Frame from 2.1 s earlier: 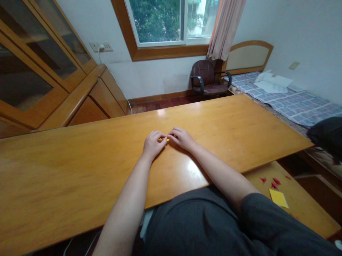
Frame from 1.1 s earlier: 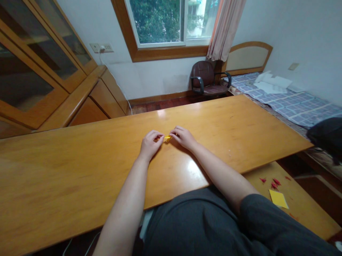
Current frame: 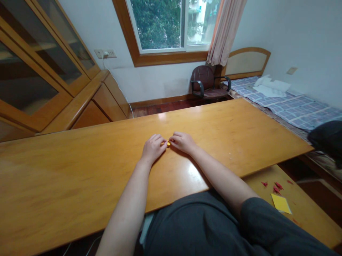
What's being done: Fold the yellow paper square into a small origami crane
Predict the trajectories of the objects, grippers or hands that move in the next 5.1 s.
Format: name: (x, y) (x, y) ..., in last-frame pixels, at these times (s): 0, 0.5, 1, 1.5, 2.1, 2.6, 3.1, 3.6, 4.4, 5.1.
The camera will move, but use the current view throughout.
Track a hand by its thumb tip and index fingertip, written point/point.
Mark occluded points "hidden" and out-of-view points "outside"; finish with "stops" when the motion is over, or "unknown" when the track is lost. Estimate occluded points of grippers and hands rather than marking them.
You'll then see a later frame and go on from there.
left hand: (166, 142)/(165, 145) (166, 142)/(165, 144) (162, 141)/(162, 142) (162, 135)/(162, 133) (168, 141)/(165, 134) (170, 145)/(169, 136) (168, 141)/(169, 137) (169, 143)/(170, 141) (172, 145)/(172, 143) (167, 141)/(168, 140)
right hand: (170, 141)/(170, 142) (170, 141)/(169, 140) (172, 139)/(171, 139) (171, 140)/(169, 140) (170, 141)/(169, 138) (172, 137)/(173, 134) (172, 137)/(172, 135) (172, 137)/(172, 134) (171, 139)/(171, 136) (171, 139)/(172, 138)

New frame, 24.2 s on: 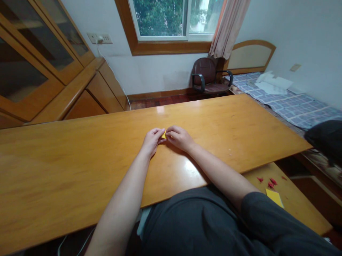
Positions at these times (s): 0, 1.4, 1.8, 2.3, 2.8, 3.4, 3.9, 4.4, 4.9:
right hand: (167, 136)/(166, 137) (169, 134)/(167, 135) (167, 136)/(166, 137) (168, 137)/(166, 137) (168, 137)/(167, 138) (169, 133)/(168, 134) (166, 135)/(168, 137) (169, 130)/(170, 131) (170, 131)/(169, 125)

